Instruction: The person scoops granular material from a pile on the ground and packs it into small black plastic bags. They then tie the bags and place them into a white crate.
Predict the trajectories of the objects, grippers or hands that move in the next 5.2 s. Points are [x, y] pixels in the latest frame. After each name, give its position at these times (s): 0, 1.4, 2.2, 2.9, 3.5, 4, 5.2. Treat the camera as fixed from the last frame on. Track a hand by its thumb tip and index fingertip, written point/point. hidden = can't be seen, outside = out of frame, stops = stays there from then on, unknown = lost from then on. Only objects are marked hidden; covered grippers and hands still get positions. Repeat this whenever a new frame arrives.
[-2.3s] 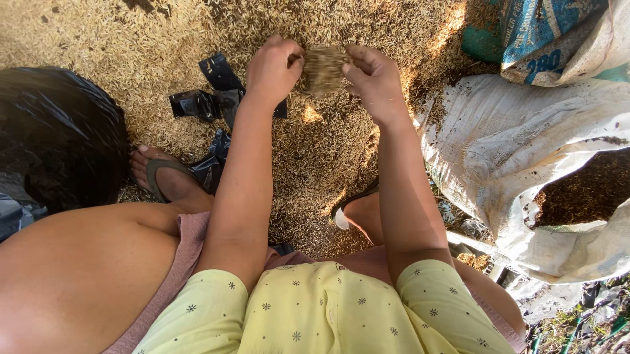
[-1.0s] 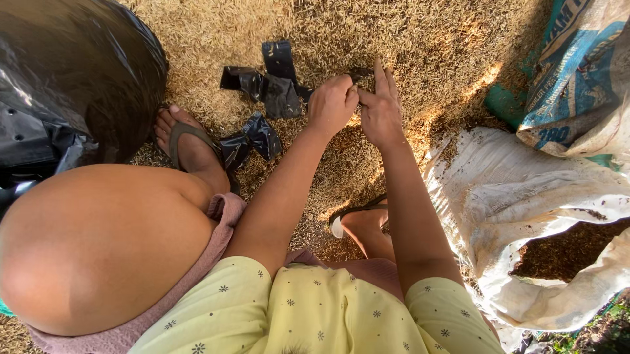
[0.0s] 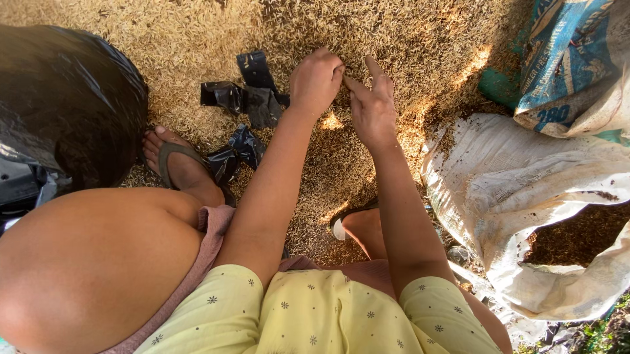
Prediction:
left hand: [340, 69]/[337, 73] [347, 72]/[347, 73] [341, 70]/[326, 69] [349, 74]/[352, 78] [342, 79]/[333, 70] [338, 78]/[342, 66] [344, 78]/[331, 72]
right hand: [354, 91]/[345, 80] [353, 93]/[353, 84] [356, 92]/[362, 79] [362, 97]/[352, 89] [374, 125]/[379, 111] [386, 89]/[379, 78] [354, 86]/[360, 76]

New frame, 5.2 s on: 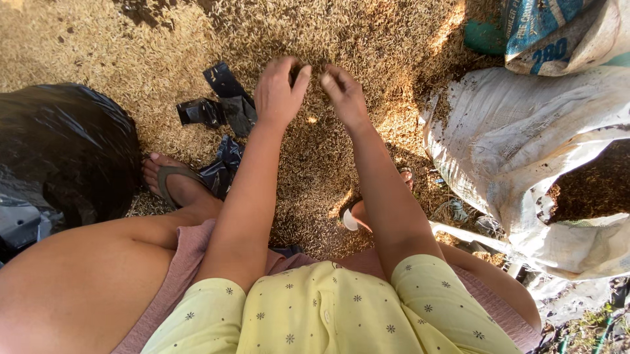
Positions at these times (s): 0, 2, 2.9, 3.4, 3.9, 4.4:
small black plastic bag filled with husk mix: [311, 79] hidden [457, 222] hidden hidden hidden
small black plastic bag: [268, 106] [268, 106] [268, 106] [268, 106] [266, 88] [263, 104]
left hand: [306, 69]/[293, 66] [282, 40]/[266, 4] [251, 123]/[240, 96] [282, 134]/[264, 125] [248, 88]/[244, 65] [254, 92]/[253, 81]

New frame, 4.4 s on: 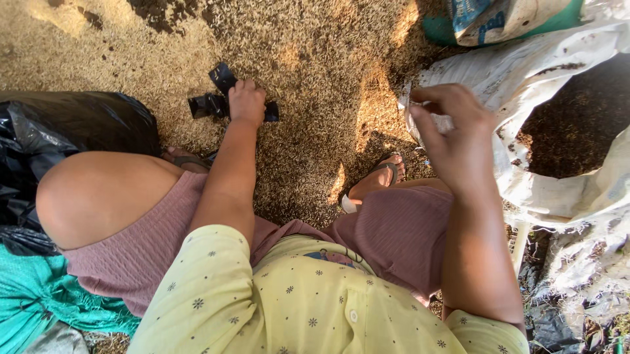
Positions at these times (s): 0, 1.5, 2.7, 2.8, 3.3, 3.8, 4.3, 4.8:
small black plastic bag: [266, 110] [360, 162] [356, 150] [353, 153] [356, 149] [355, 148] [350, 130] [356, 127]
left hand: [261, 107]/[258, 98] [337, 101]/[320, 109] [323, 120]/[312, 128] [315, 119]/[309, 130] [332, 108]/[323, 119] [330, 105]/[320, 120] [325, 101]/[316, 115] [336, 103]/[334, 81]
right hand: [415, 108]/[418, 102] [358, 107]/[366, 111] [366, 116]/[370, 115] [369, 120]/[370, 118] [361, 119]/[369, 93] [357, 118]/[359, 109] [361, 109]/[356, 107] [367, 105]/[376, 97]

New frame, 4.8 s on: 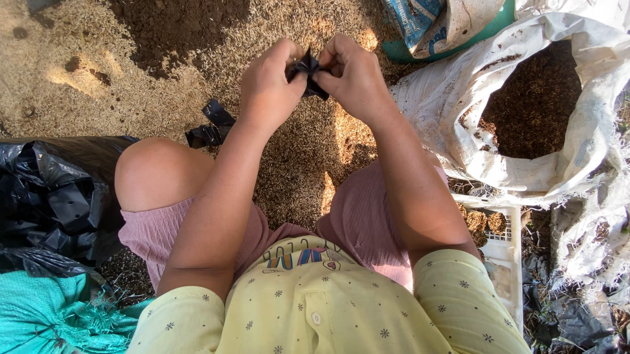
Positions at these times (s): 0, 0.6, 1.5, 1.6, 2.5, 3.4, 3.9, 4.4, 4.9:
small black plastic bag: [309, 75] [316, 78] [312, 74] [312, 71] [312, 71] [310, 35] [293, 147] [282, 124] [293, 127]
left hand: [300, 75]/[296, 56] [301, 76]/[305, 69] [293, 81]/[285, 41] [288, 83]/[283, 43] [298, 66]/[298, 49] [324, 56]/[330, 45] [273, 72]/[268, 69] [228, 48]/[221, 49] [253, 65]/[244, 54]
right hand: [323, 73]/[328, 64] [328, 75]/[325, 49] [330, 76]/[329, 72] [335, 77]/[332, 70] [326, 78]/[328, 69] [310, 82]/[303, 63] [319, 84]/[317, 82] [287, 124]/[283, 116] [294, 100]/[295, 96]

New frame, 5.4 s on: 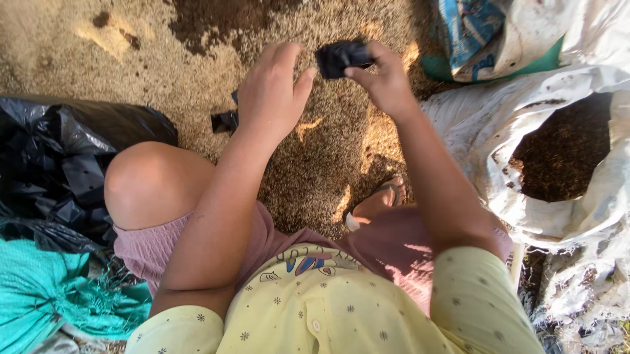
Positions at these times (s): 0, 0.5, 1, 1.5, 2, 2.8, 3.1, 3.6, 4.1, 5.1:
small black plastic bag: [343, 58] [369, 83] [372, 53] [368, 69] [382, 75] [386, 60] [394, 53] [381, 63] [378, 73] [373, 80]
left hand: [314, 67]/[300, 53] [344, 72]/[349, 70] [337, 63]/[328, 62] [338, 72]/[333, 61] [353, 68]/[349, 71] [340, 55]/[340, 59] [352, 57]/[345, 44] [343, 63]/[343, 57] [348, 65]/[346, 71] [362, 84]/[353, 76]
right hand: [344, 71]/[350, 64] [361, 125]/[379, 107] [392, 67]/[385, 67] [363, 92]/[377, 109] [366, 90]/[362, 68] [419, 68]/[391, 74] [400, 78]/[389, 93] [374, 86]/[376, 75] [364, 101]/[360, 78] [353, 99]/[357, 87]

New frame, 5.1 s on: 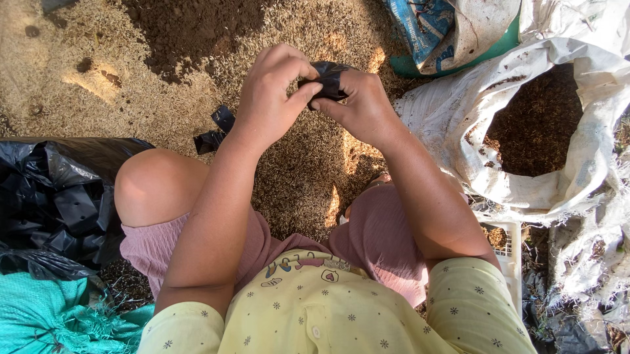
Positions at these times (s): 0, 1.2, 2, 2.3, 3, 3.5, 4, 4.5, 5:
small black plastic bag: [328, 82] [326, 78] [259, 85] [245, 86] [257, 93] [271, 101] [279, 102] [274, 104] [279, 109]
right hand: [314, 102]/[315, 91] [324, 90]/[334, 84] [303, 87]/[305, 81] [262, 134]/[252, 117] [277, 104]/[272, 83] [301, 87]/[305, 82] [287, 89]/[282, 88] [368, 130]/[375, 130] [336, 117]/[343, 115]

